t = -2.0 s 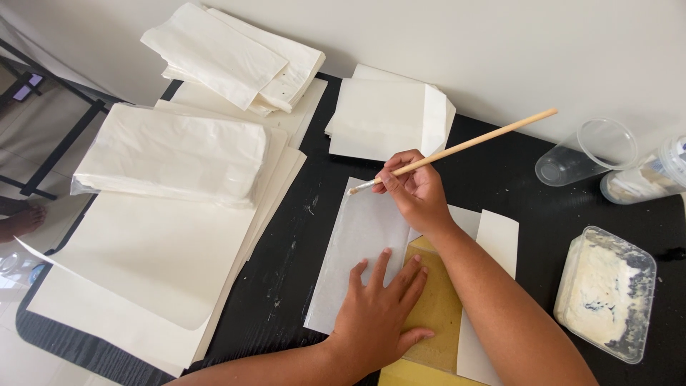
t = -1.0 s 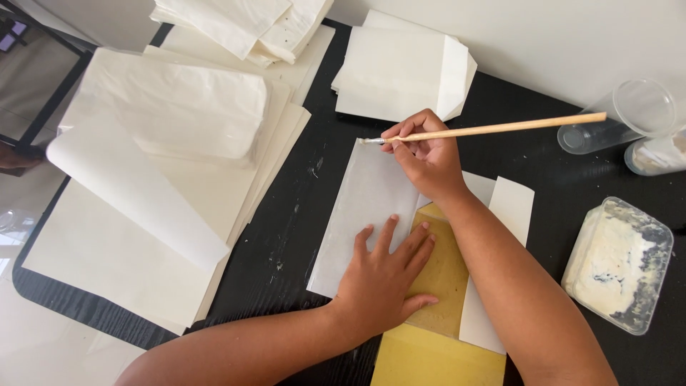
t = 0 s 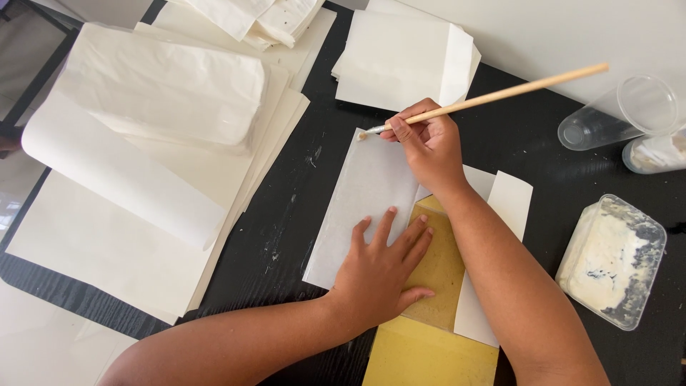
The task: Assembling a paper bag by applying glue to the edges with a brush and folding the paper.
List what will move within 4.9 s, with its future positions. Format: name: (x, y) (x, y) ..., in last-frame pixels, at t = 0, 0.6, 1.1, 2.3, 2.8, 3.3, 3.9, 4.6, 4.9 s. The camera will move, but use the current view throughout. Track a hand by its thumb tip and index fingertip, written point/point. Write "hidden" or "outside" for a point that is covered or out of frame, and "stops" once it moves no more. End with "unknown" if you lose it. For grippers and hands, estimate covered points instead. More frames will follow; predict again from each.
wooden-handled glue brush: (482, 100) (483, 120) (491, 124) (482, 118) (485, 122) (485, 111) (492, 126) (414, 211) (501, 251)
right hand: (392, 118)/(393, 123) (393, 131)/(404, 134) (400, 125)/(408, 120) (390, 131)/(391, 115) (394, 124)/(397, 113) (395, 116)/(399, 120) (395, 128)/(407, 124) (342, 176)/(345, 164) (405, 184)/(409, 174)

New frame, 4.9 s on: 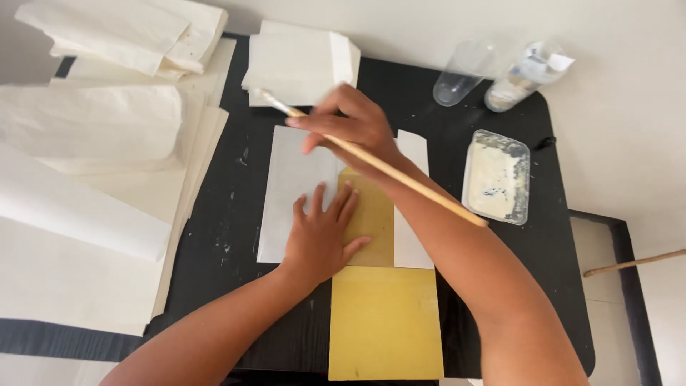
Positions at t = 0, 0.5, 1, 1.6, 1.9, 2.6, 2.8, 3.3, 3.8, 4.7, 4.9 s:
wooden-handled glue brush: (372, 160) (530, 183) (505, 186) stops
white paper bag sheet: (330, 186) (330, 186) (330, 186) (346, 194) (348, 196) (349, 200) stops
left hand: (369, 242)/(354, 195) (364, 242)/(355, 197) (359, 238)/(356, 203) (358, 239)/(357, 202) (360, 250)/(356, 205) (344, 191)/(345, 169) (348, 183)/(348, 168) (344, 158)/(327, 132) (342, 144)/(319, 138) (294, 152)/(267, 135) (288, 207)/(275, 180)
right hand: (298, 136)/(295, 125) (536, 163)/(528, 146) (511, 172)/(499, 167) (412, 203)/(410, 169) (401, 202)/(402, 174) (383, 209)/(396, 175) (381, 209)/(399, 175) (381, 210)/(398, 177) (383, 209)/(398, 173) (383, 210)/(396, 176) (379, 209)/(384, 176)

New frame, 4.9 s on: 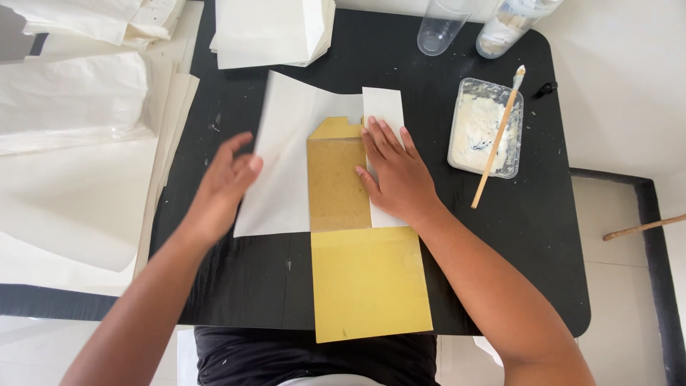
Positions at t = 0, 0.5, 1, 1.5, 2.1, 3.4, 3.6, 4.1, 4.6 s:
white paper bag sheet: (311, 159) (339, 160) (343, 156) (354, 153) (356, 154) (361, 157) stops
left hand: (251, 164)/(244, 140) (308, 255)/(273, 192) (313, 224)/(315, 180) (330, 214)/(335, 176) (340, 215)/(353, 186) (379, 147)/(382, 117) (383, 132)/(384, 100) (367, 255)/(380, 206) (375, 161)/(382, 127)
right hand: (357, 167)/(362, 132) (356, 166)/(361, 133) (367, 160)/(370, 129) (376, 157)/(373, 125) (381, 156)/(382, 118) (389, 153)/(396, 124) stops

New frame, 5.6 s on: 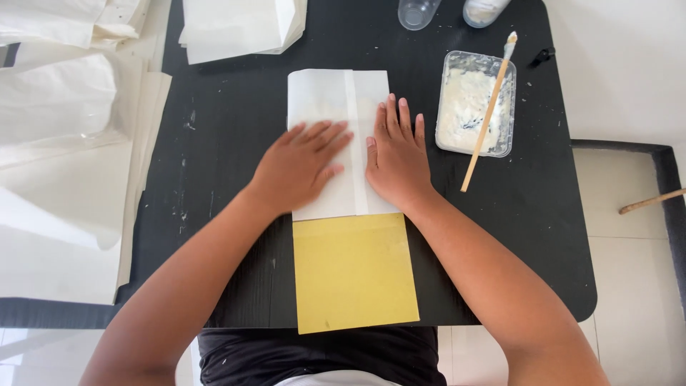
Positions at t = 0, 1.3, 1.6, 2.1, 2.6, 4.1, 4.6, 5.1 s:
white paper bag sheet: (343, 144) (343, 144) (342, 145) (342, 143) (342, 144) (343, 146) (340, 143) (329, 145)
left hand: (341, 168)/(350, 135) (344, 161)/(355, 132) (355, 113)/(357, 77) (357, 221)/(370, 181) (354, 148)/(364, 122) (349, 125)/(345, 79) (338, 225)/(357, 194) (297, 228)/(299, 187)
right hand: (370, 138)/(379, 107) (371, 138)/(380, 108) (373, 139)/(382, 104) (374, 139)/(379, 108) (375, 140)/(380, 108) (375, 139)/(381, 105) (370, 142)/(371, 109) (342, 149)/(342, 115)

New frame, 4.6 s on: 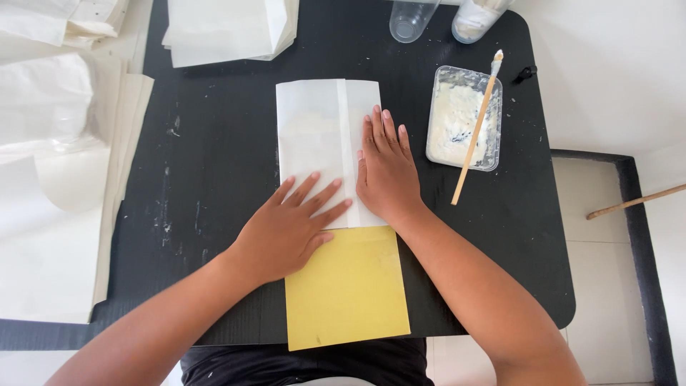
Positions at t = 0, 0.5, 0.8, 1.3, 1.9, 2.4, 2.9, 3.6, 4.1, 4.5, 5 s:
yellow cardboard template: (340, 229) (326, 231) (325, 220) stops
left hand: (331, 237)/(350, 205) (290, 240)/(292, 198) (294, 187)/(281, 174) (311, 120)/(295, 105) (307, 116)/(292, 105) (303, 115)/(292, 98) (295, 126)/(316, 119) (356, 134)/(346, 123) (333, 146)/(325, 136) (312, 147)/(322, 134) (298, 130)/(315, 124)
right hand: (363, 153)/(364, 120) (335, 159)/(335, 125) (336, 138)/(328, 112) (362, 119)/(355, 107) (348, 117)/(364, 106) (351, 117)/(363, 105) (358, 131)/(349, 123) (375, 141)/(379, 90) stops

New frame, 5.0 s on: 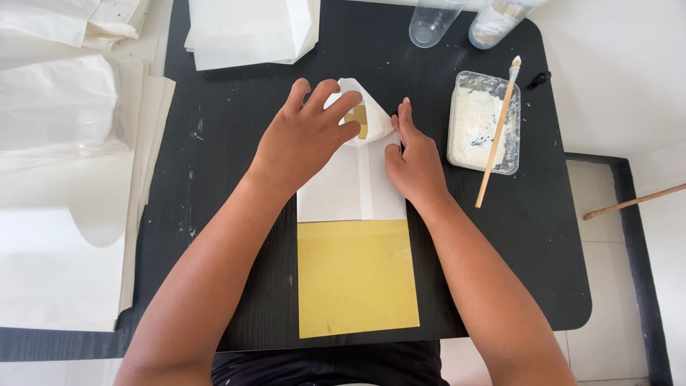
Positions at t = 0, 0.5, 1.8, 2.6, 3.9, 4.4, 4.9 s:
left hand: (324, 136)/(342, 131) (366, 173)/(351, 156) (346, 199)/(344, 157) (360, 173)/(363, 150) (356, 213)/(348, 166) (339, 197)/(345, 174) (362, 143)/(362, 98)
right hand: (397, 149)/(406, 100) (395, 149)/(402, 100) (369, 131)/(371, 106) (376, 127)/(372, 104) (360, 140)/(364, 111) (347, 162)/(364, 117) (343, 172)/(363, 116)

